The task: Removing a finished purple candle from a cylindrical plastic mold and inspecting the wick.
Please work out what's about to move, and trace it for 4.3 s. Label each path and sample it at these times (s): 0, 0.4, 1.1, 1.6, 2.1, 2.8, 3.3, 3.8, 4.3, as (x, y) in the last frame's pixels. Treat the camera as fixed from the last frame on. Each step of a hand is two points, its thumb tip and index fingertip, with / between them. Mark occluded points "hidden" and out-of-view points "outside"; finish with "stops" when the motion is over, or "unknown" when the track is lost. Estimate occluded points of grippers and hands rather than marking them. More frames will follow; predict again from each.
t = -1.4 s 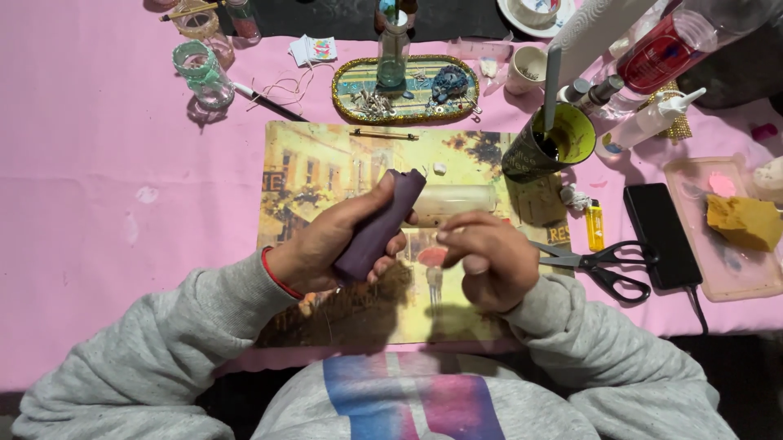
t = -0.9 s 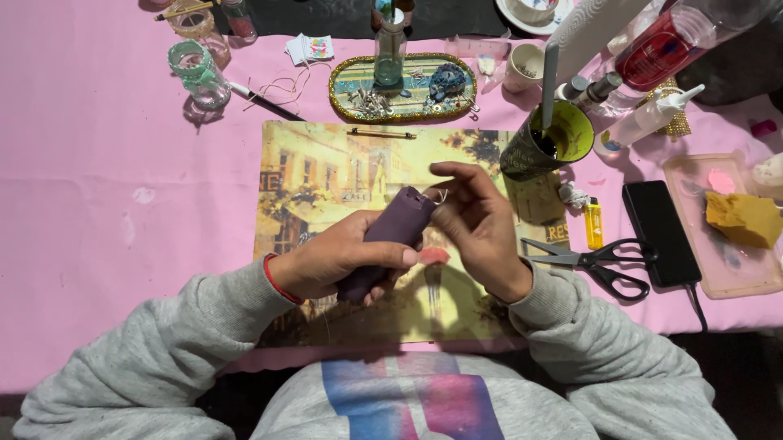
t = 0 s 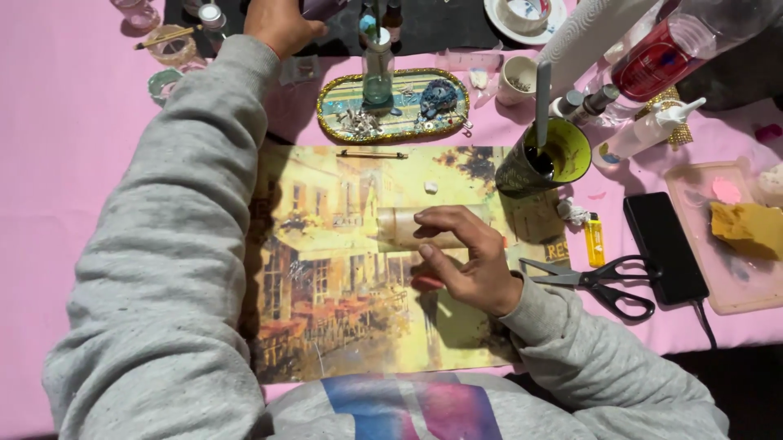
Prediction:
translucent cylindrical plastic mold: (433, 227) (433, 227) (433, 227) (433, 227) (461, 202) (467, 207) (457, 222) stops
right hand: (425, 246)/(421, 218) (427, 248)/(422, 220) (426, 249)/(422, 224) (428, 248)/(422, 199) (468, 229)/(472, 185) (474, 232)/(480, 192) (440, 280)/(437, 242) (382, 316)/(378, 252) (405, 360)/(370, 317)

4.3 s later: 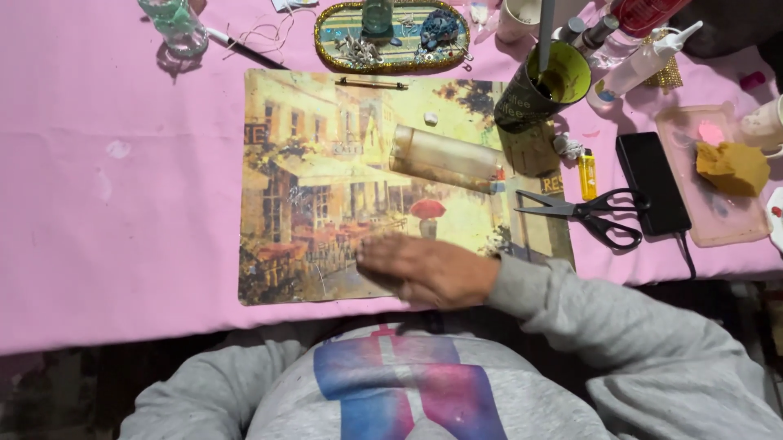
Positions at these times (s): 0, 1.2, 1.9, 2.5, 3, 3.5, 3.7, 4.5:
left hand: (310, 319)/(304, 330) (384, 348)/(391, 355) (417, 303)/(432, 307) (404, 300)/(422, 308) (335, 214)/(303, 245) (623, 37)/(594, 74) (627, 46)/(588, 94) (588, 18)/(638, 33)
right hand: (397, 293)/(363, 254) (416, 359)/(390, 306) (405, 376)/(374, 328) (422, 383)/(396, 365) (546, 225)/(494, 255) (703, 155)/(630, 153) (700, 149)/(633, 149) (575, 134)/(624, 56)

